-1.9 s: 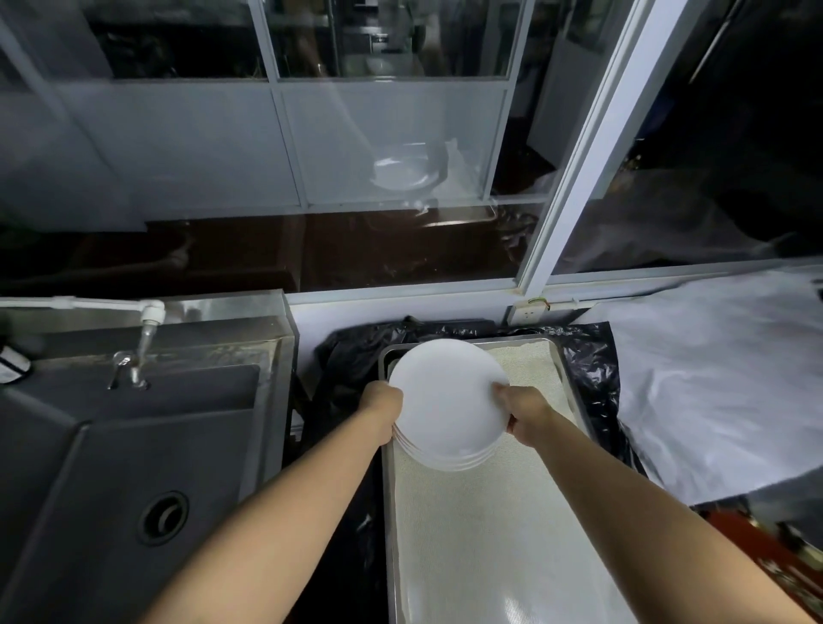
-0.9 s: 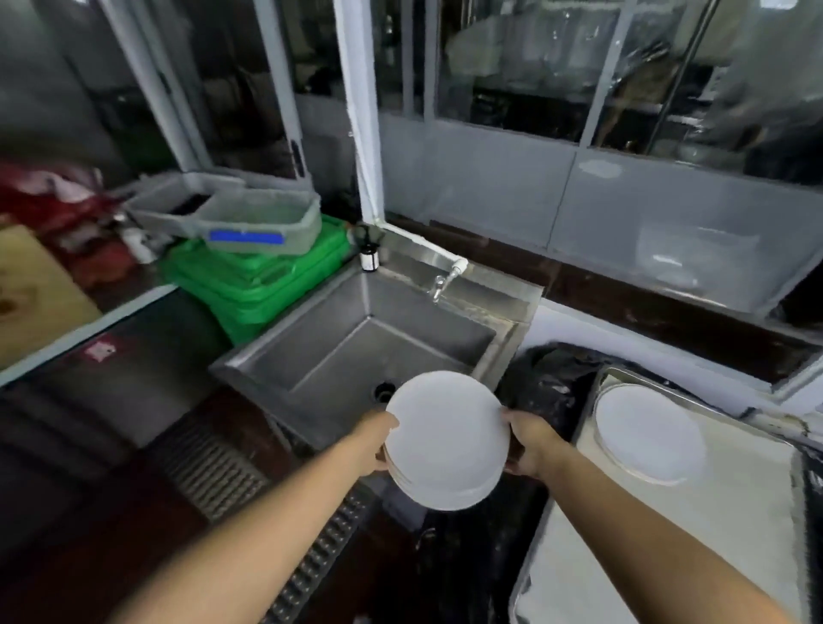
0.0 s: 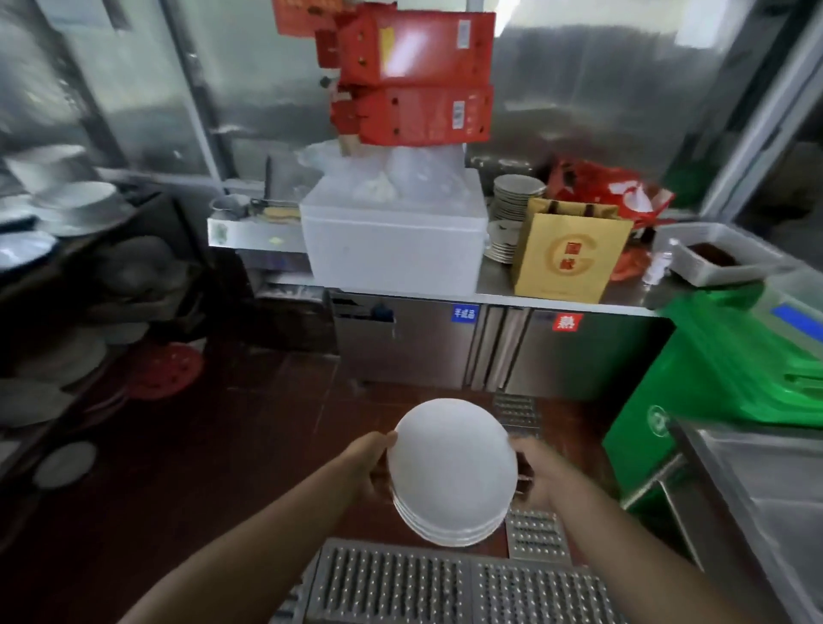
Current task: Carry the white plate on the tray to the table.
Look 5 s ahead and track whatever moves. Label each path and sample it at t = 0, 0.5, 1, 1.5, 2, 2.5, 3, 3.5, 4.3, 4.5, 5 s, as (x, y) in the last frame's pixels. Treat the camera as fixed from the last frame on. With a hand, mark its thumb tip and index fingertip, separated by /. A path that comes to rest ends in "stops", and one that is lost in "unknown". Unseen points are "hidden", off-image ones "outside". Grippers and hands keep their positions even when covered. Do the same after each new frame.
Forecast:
stack of white plates: (453, 470) (238, 404) outside outside outside outside outside outside outside outside outside
left hand: (398, 441)/(392, 459) (188, 421)/(182, 433) outside outside outside outside outside outside outside outside outside
right hand: (496, 446)/(500, 457) (271, 371)/(281, 380) (15, 399)/(40, 409) outside outside outside outside outside outside outside outside

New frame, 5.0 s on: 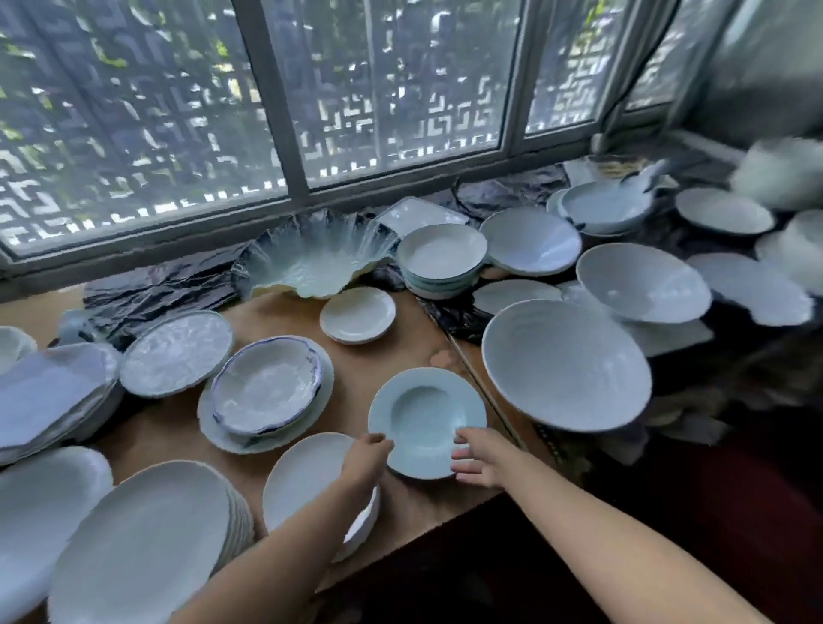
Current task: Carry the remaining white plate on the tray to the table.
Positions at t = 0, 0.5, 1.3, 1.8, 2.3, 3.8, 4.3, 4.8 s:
left hand: (390, 451)/(392, 449) (663, 564)/(669, 571) unknown
right hand: (452, 435)/(450, 445) outside unknown

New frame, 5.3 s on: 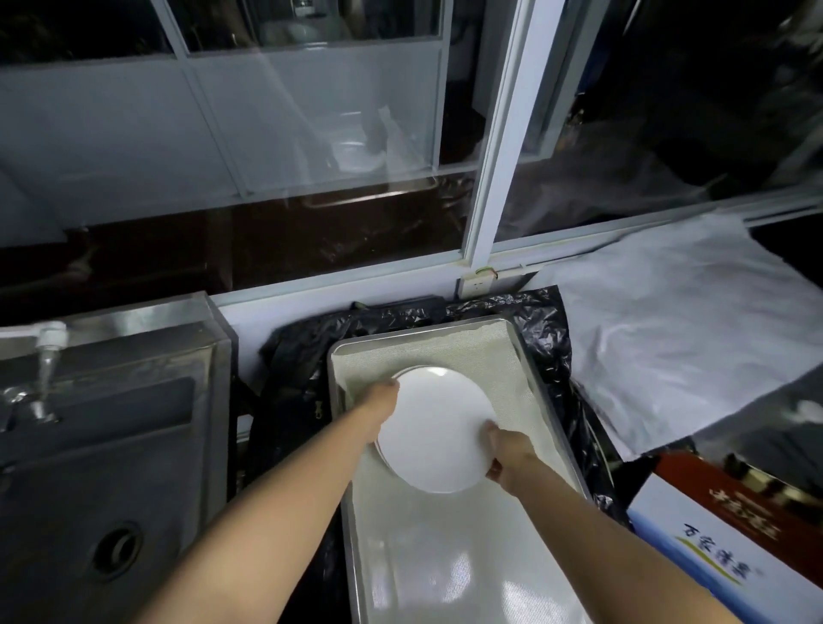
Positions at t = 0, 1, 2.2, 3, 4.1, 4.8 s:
white plate: (436, 430) outside hidden hidden hidden hidden
left hand: (392, 384)/(390, 392) outside unknown
right hand: (486, 427)/(483, 437) outside unknown

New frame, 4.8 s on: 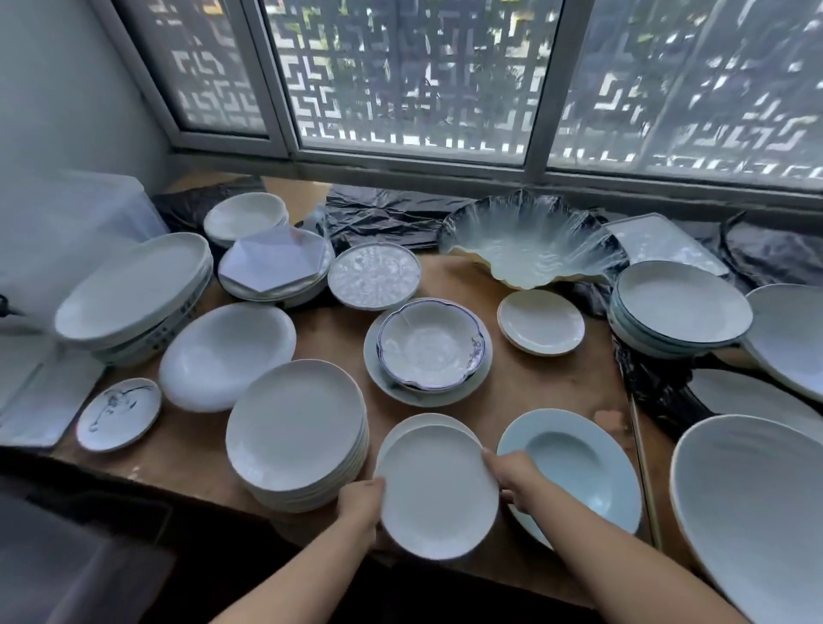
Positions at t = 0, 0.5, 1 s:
white plate: (436, 491) (435, 473) (432, 466)
left hand: (382, 486)/(386, 501) (383, 466)/(388, 473) (389, 464)/(389, 477)
right hand: (478, 450)/(486, 469) (483, 434)/(489, 457) (491, 452)/(489, 461)

